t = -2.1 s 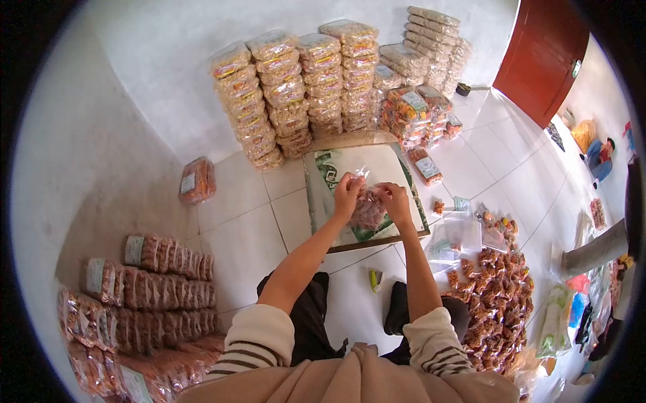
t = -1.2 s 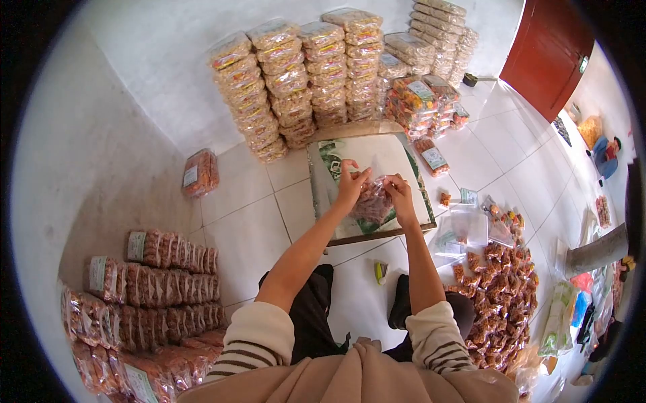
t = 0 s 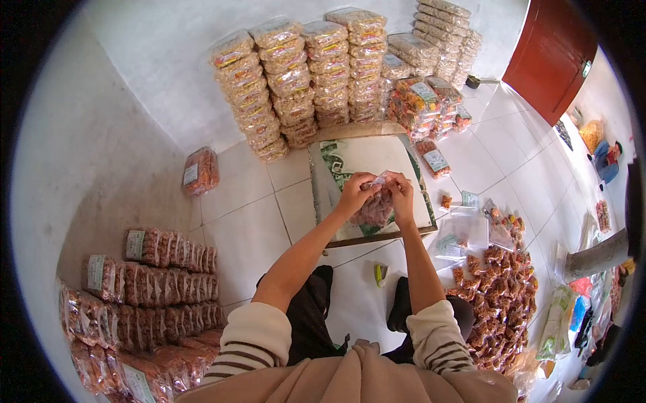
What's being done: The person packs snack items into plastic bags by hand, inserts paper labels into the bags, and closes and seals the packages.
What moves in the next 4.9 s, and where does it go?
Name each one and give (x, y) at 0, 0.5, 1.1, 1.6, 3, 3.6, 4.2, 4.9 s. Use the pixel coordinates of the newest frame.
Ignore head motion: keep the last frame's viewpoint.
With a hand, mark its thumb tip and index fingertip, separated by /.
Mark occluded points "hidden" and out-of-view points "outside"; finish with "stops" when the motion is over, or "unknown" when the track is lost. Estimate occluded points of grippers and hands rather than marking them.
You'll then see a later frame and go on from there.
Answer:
left hand: (379, 186)/(376, 180) (373, 177)/(370, 178) (373, 175)/(365, 175) (364, 175)/(364, 178) (370, 170)/(365, 178) (365, 174)/(358, 184) (364, 194)/(362, 182) (369, 181)/(364, 177)
right hand: (387, 178)/(382, 177) (394, 171)/(405, 160) (384, 181)/(386, 176) (381, 178)/(381, 176) (379, 184)/(375, 177) (375, 192)/(373, 185) (378, 193)/(376, 184) (384, 183)/(382, 178)

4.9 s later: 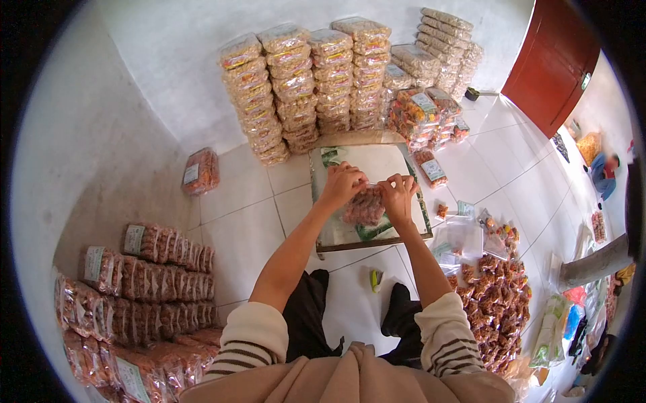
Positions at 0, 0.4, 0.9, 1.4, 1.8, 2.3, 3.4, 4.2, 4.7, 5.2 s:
lime green stapler: (374, 280) (374, 280) (374, 280) (374, 280) (374, 280) (374, 280) (374, 280) (374, 280) (375, 280) (391, 273)
left hand: (369, 186)/(363, 182) (373, 191)/(365, 190) (376, 188)/(373, 189) (379, 188)/(373, 194) (376, 187)/(373, 190) (369, 203)/(373, 195) (378, 201)/(371, 204) (364, 246)/(363, 243) (367, 241)/(365, 238) (368, 241)/(366, 238)
right hand: (383, 189)/(382, 184) (382, 192)/(381, 188) (389, 192)/(389, 188) (382, 208)/(381, 196) (386, 204)/(383, 193) (393, 207)/(387, 199) (390, 208)/(387, 206) (375, 251)/(371, 246) (378, 275)/(391, 274) (397, 262)/(394, 261)

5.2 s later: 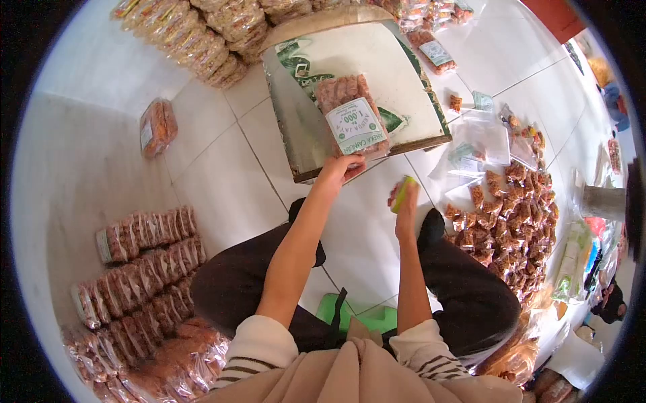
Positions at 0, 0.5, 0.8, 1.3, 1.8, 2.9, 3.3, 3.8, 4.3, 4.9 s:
labeled clear bag of brown snack packets: (351, 118) (358, 115) (358, 116) (357, 118) (357, 121) (456, 118) (510, 85) (455, 49) (441, 52) (437, 48)
lime green stapler: (402, 194) (375, 176) (375, 174) (373, 180) (379, 211) (371, 208) stops
left hand: (362, 157)/(359, 152) (362, 157)/(362, 155) (362, 159)/(362, 157) (369, 156)/(361, 151) (377, 205)/(372, 199) (475, 160)/(453, 133) (551, 141)/(518, 80) (463, 47)/(442, 40) (452, 55)/(432, 44) (449, 63)/(436, 42)
right hand: (408, 183)/(404, 179) (377, 157)/(366, 165) (372, 155)/(366, 161) (373, 159)/(368, 164) (381, 205)/(376, 203) (499, 188)/(501, 146) (557, 174)/(549, 130) (487, 60)/(487, 60) (468, 61)/(472, 58) (490, 92)/(489, 88)

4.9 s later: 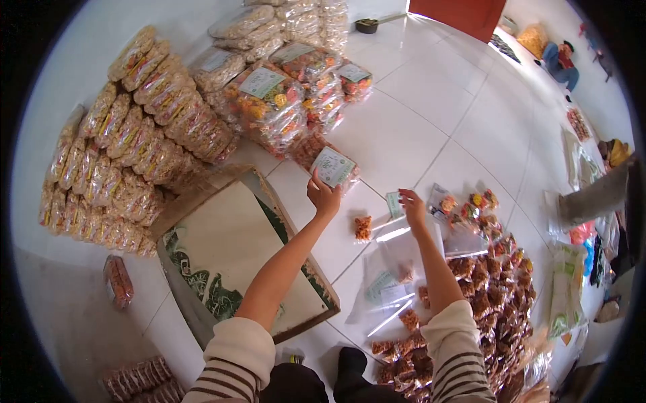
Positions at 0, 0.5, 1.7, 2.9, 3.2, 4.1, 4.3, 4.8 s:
clear plastic bag: hidden (420, 296) (413, 257) (480, 315) (447, 388) outside (235, 383) (89, 325)
left hand: (338, 186)/(314, 166) (388, 272)/(389, 259) (398, 274)/(402, 257) (477, 330)/(479, 321) outside outside (188, 392)/(178, 382) outside
right hand: (401, 196)/(400, 188) (512, 301)/(510, 292) (417, 275)/(424, 262) (504, 324)/(526, 314) (475, 402)/(516, 392) outside outside outside

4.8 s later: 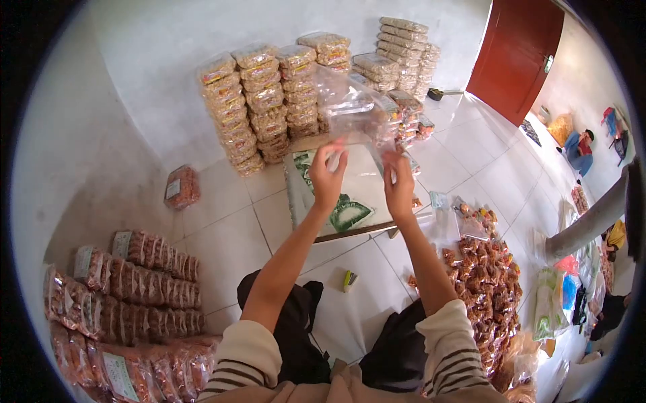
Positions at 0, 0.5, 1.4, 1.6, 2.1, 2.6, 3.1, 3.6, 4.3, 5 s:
clear plastic bag: (353, 113) (341, 191) stops
handful of small brown snack packets: hidden hidden hidden hidden (453, 273) (447, 263) (421, 264) (425, 263) (416, 250) (399, 207)
left hand: (343, 157)/(344, 146) (338, 212)/(337, 198) (405, 231)/(399, 200) (436, 266)/(441, 237) (446, 276)/(454, 263) (447, 262)/(448, 256) (427, 257)/(421, 253) (431, 253)/(430, 250) (423, 241)/(422, 238) (392, 190)/(402, 189)
right hand: (391, 163)/(388, 155) (365, 215)/(361, 205) (460, 280)/(463, 278) (476, 312)/(478, 309) (449, 281)/(460, 273) (454, 271)/(456, 274) (429, 272)/(434, 267) (439, 262)/(444, 262) (435, 256)/(442, 250) (388, 222)/(410, 193)

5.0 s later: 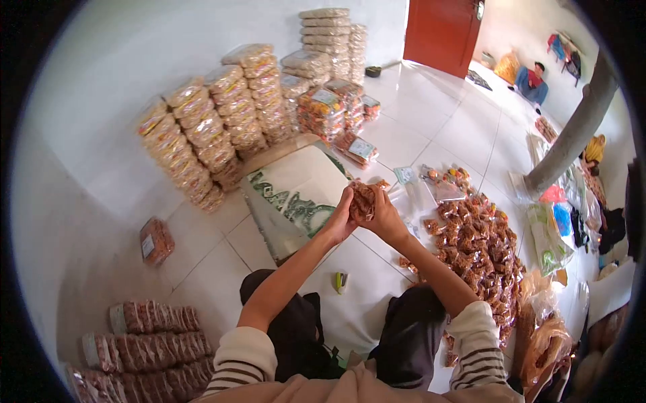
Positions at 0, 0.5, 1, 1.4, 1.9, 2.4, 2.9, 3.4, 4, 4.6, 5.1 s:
clear plastic bag: (305, 191) (305, 191) (305, 191) (304, 206) (305, 203) (310, 204) (314, 207) (318, 219) (315, 213) (317, 215) (325, 215)
handful of small brown snack packets: (362, 201) (325, 214) (353, 212) (338, 212) (324, 217) (316, 216) (316, 217) (311, 204) (308, 189) (308, 194) (313, 193)
left hand: (350, 187)/(360, 181) (314, 201)/(319, 203) (307, 224)/(304, 221) (310, 219)/(308, 219) (308, 210)/(310, 210) (316, 209)/(294, 203) (306, 206)/(296, 209) (313, 232)/(309, 224) (300, 208)/(296, 215) (298, 197)/(297, 199) (307, 194)/(306, 202)
right hand: (356, 220)/(369, 184) (316, 225)/(326, 201) (346, 214)/(359, 210) (332, 217)/(346, 208) (318, 224)/(331, 208) (311, 223)/(319, 207) (310, 224)/(319, 206) (313, 201)/(318, 196) (302, 194)/(311, 180) (307, 201)/(312, 187) (310, 197)/(323, 184)

